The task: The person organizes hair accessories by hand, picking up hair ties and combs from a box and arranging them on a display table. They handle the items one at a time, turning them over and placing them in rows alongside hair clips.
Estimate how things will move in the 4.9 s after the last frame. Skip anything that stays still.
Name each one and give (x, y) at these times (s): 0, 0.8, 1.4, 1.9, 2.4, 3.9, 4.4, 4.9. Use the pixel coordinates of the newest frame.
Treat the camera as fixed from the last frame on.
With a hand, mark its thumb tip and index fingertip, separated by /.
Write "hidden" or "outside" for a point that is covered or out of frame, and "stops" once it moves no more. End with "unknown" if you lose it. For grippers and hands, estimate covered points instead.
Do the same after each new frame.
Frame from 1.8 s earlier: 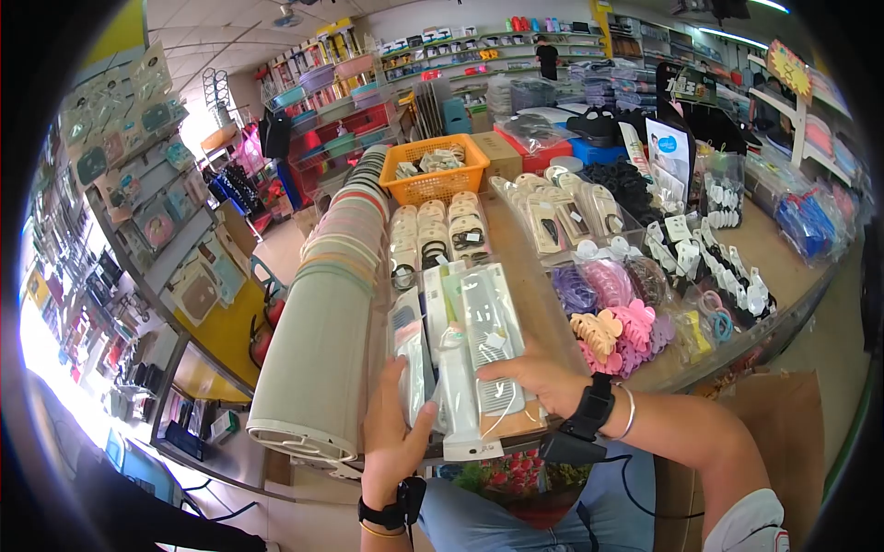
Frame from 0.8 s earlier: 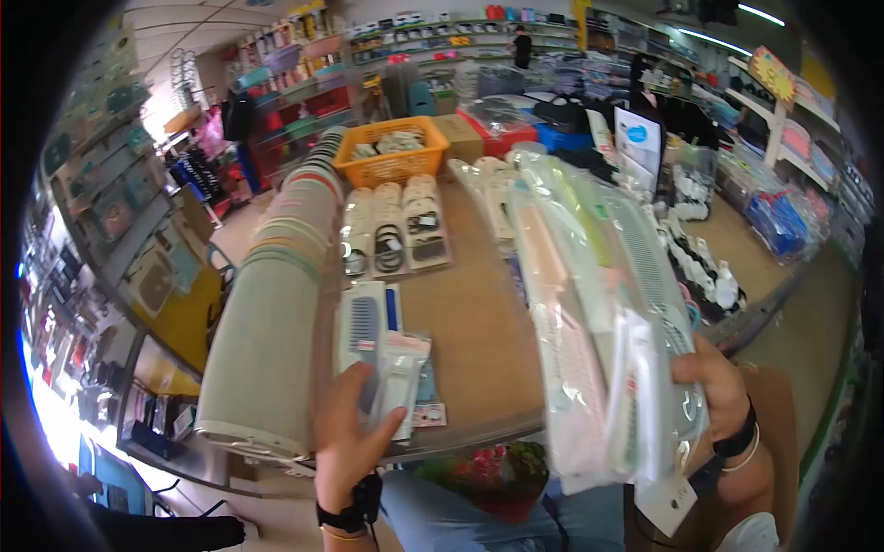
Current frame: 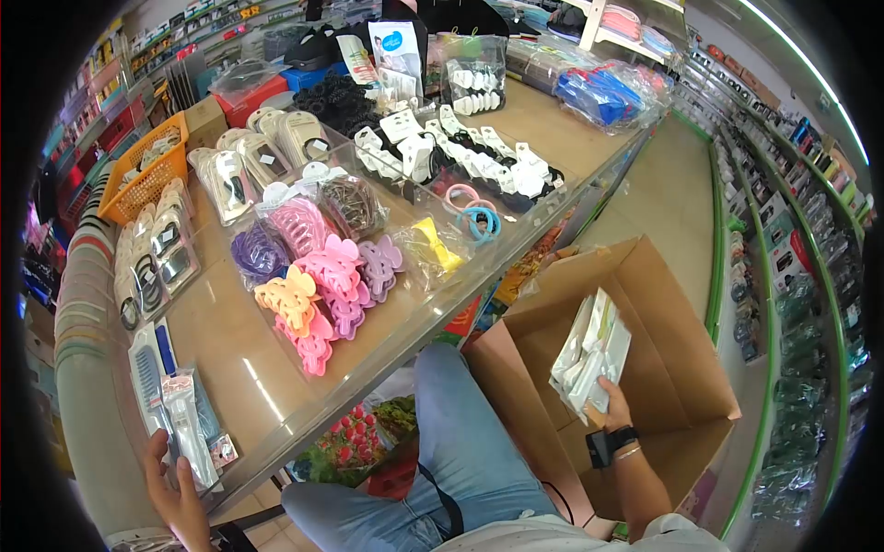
bundle of pastel packaged combs: (591, 353) (551, 372) stops
small stack of packaged combs: (174, 403) (174, 403) (164, 415) (135, 419) (129, 429) (123, 343) (610, 328) (579, 356)
gray-blue comb in white packet: (152, 389) (152, 389) (161, 404) (144, 397) (138, 399) hidden hidden (572, 360)
left hand: (177, 461)/(160, 436) (166, 467)/(131, 435) (143, 475)/(116, 449) (150, 479)/(120, 452) (147, 475)/(117, 448) (126, 491)/(103, 453) (134, 474)/(120, 439) (145, 463)/(137, 432)
right hand: (599, 380)/(593, 367) (534, 333)/(524, 335) (184, 441)/(199, 407) (143, 439)/(152, 393) (128, 421)/(136, 421) (149, 338)/(149, 288) (630, 337)/(624, 326) (574, 371)/(572, 366)

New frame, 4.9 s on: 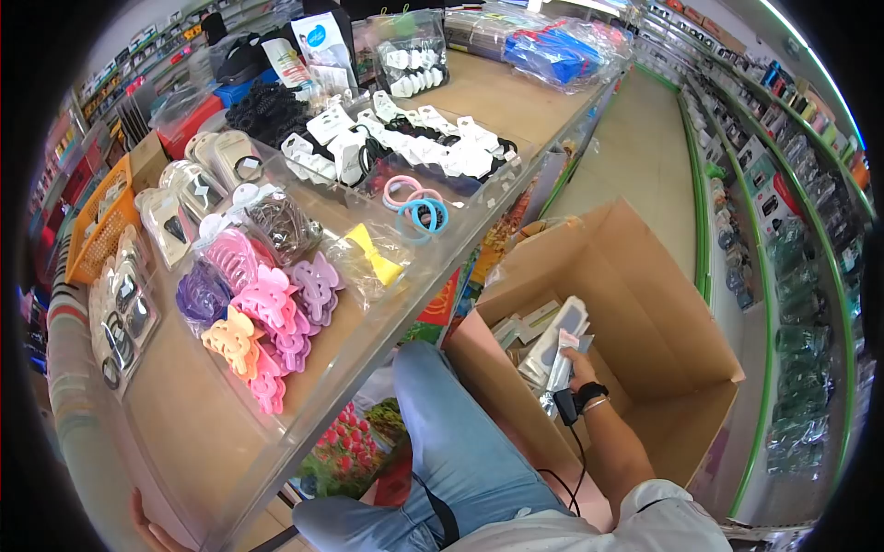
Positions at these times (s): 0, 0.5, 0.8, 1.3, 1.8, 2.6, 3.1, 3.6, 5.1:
small stack of packaged combs: (558, 345) (533, 349) (533, 349) (533, 349) (533, 349) hidden hidden hidden hidden
open cardboard box: (601, 356) (601, 356) (601, 356) (597, 368) (564, 351) stops
gray-blue comb in white packet: (558, 338) (540, 342) (527, 345) (503, 349) (503, 349) hidden hidden (356, 308) (154, 466)
left hand: (147, 524)/(136, 494) (147, 524)/(137, 496) (149, 521)/(139, 494) (148, 524)/(143, 495) (151, 514)/(153, 492) (157, 515)/(156, 499) (160, 515)/(153, 504) (160, 531)/(127, 517) (196, 526)/(180, 502)
right hand: (561, 350)/(559, 344) (561, 353)/(580, 351) (506, 387)/(515, 360) (516, 411)/(510, 392) (515, 401)/(509, 413) (487, 368)/(514, 347) (518, 347)/(523, 348) (422, 408)/(430, 358) (519, 340)/(517, 335)

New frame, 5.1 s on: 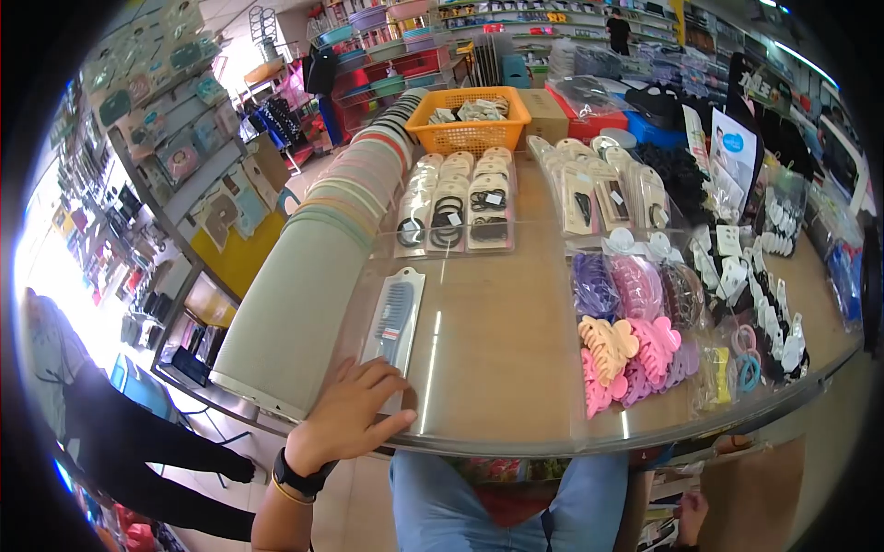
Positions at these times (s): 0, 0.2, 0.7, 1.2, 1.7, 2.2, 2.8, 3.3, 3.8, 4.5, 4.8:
yellow comb set in packet: hidden hidden (654, 508) (684, 512) (652, 505) (425, 357) (435, 363) (456, 354) (445, 343) stops
black comb set in clear packet: hidden hidden hidden hidden hidden hidden hidden hidden (659, 535) (657, 527) (657, 502)
left hand: (411, 419)/(408, 387) (420, 414)/(409, 386) (461, 390)/(443, 364) (454, 392)/(438, 364) outside/(571, 471) (422, 386)/(360, 304) (434, 373)/(429, 322) (465, 439)/(467, 398) (452, 427)/(452, 380) (486, 420)/(465, 376) (480, 418)/(459, 372)
right hand: (687, 497)/(688, 492) (650, 521)/(655, 523) (641, 507)/(648, 517) (682, 519)/(686, 521) (662, 532)/(677, 519) (609, 529)/(608, 524) (617, 521)/(618, 517) (654, 508)/(655, 501) (658, 535)/(666, 542) (645, 524)/(655, 551) (656, 509)/(656, 531)

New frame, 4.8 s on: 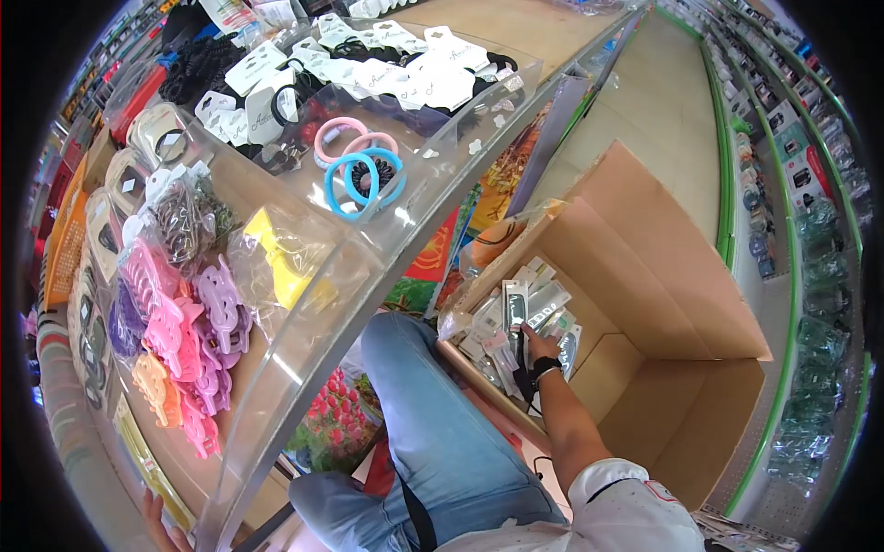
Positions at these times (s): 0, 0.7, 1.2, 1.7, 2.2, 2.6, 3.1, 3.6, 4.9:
bundle of assorted packaged combs: (518, 317) (519, 318) (528, 323) (514, 317) (510, 319) (574, 297) (515, 329) (530, 380) (395, 472)
black handled comb in white packet: hidden hidden hidden hidden hidden hidden (490, 339) (511, 405) (234, 501)
black comb set in clear packet: (517, 317) (517, 321) (513, 325) (510, 329) (508, 326) (564, 324) (527, 343) (557, 399) (436, 486)
bright blue comb in packet: hidden hidden hidden hidden hidden hidden (512, 284) (542, 324) (388, 485)
left hand: (174, 530)/(154, 496) (171, 518)/(157, 493) (169, 520)/(158, 498) (167, 523)/(159, 500) (165, 521)/(160, 499) (162, 525)/(159, 504) (174, 534)/(153, 516) outside/(154, 533) outside
right hand: (521, 326)/(549, 336) (523, 304)/(560, 302) (545, 296)/(568, 296) (516, 301)/(535, 293) (515, 299)/(522, 305) (584, 303)/(594, 285) (545, 307)/(532, 302) (582, 344)/(554, 328) (430, 506)/(401, 466)

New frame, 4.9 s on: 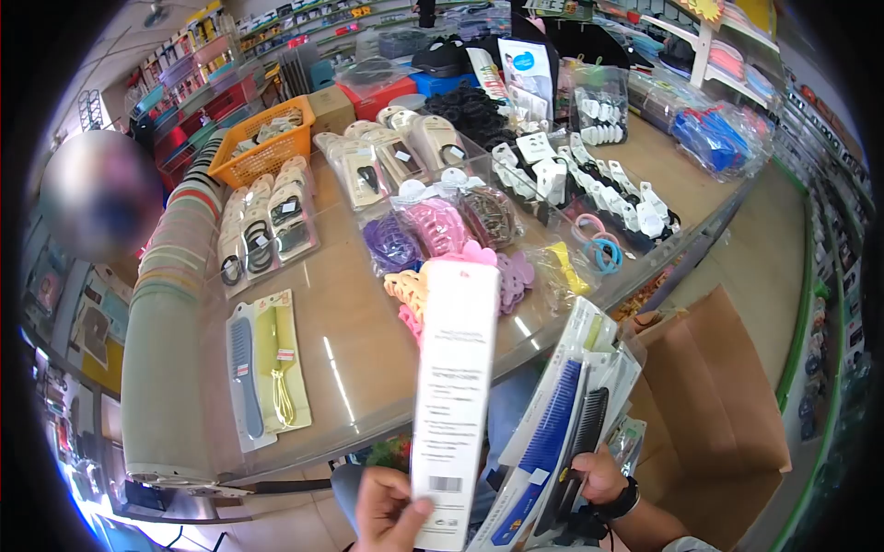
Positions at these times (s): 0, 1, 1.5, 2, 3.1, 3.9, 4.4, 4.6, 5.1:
bundle of assorted packaged combs: (566, 425) (564, 426) (559, 426) (548, 426) (542, 444) (545, 441) (557, 429) (553, 431) (569, 427)
black handled comb in white packet: (453, 400) (295, 344) (275, 350) (305, 344) stops
green comb in white packet: hidden hidden hidden (558, 342) (358, 345) (376, 348) stops
black comb set in clear packet: (580, 448) (596, 435) (596, 433) (569, 451) (573, 440) (555, 451) (545, 451) (547, 446) (526, 441)
bright blue comb in packet: (543, 444) (550, 438) (551, 437) (520, 459) (527, 454) (510, 456) (510, 441) (509, 441) (551, 422)
left hand: (425, 496)/(408, 487) (360, 423)/(337, 378) (355, 432)/(320, 387) (480, 478)/(473, 443) (336, 399)/(322, 379) (488, 510)/(476, 484) (544, 521)/(521, 505) (544, 503)/(523, 488) (522, 495)/(505, 485)
right hand: (571, 463)/(558, 433) (583, 450)/(564, 422) (568, 455)/(562, 428) (554, 479)/(538, 432) (559, 460)/(541, 427) (550, 467)/(534, 431) (542, 469)/(536, 425) (542, 471)/(536, 428) (573, 454)/(541, 424)

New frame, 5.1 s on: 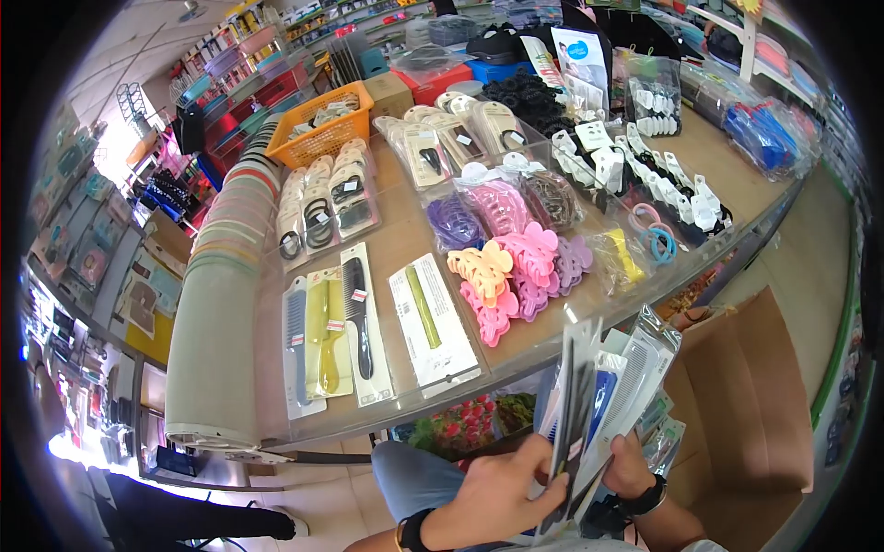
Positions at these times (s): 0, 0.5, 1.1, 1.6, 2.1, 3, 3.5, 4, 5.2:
bundle of assorted packaged combs: (615, 414) (593, 424) (592, 426) (600, 422) (604, 426) (596, 435) (594, 431) (593, 436) (584, 438)
black comb set in clear packet: (572, 425) (349, 314) (378, 316) stops
bright blue comb in packet: (598, 407) (566, 439) (567, 441) (567, 444) (566, 446) (395, 300) (427, 300) stops
left hand: (564, 476)/(549, 464) (331, 342)/(327, 294) (370, 354)/(366, 309) (547, 494)/(544, 461) (528, 489)/(519, 477) (365, 308)/(371, 288) (412, 339)/(413, 313) (467, 422)/(471, 382) (502, 498)/(502, 490)
right hand: (617, 440)/(588, 409) (609, 441)/(590, 408) (605, 442)/(590, 408) (591, 451)/(587, 410) stops

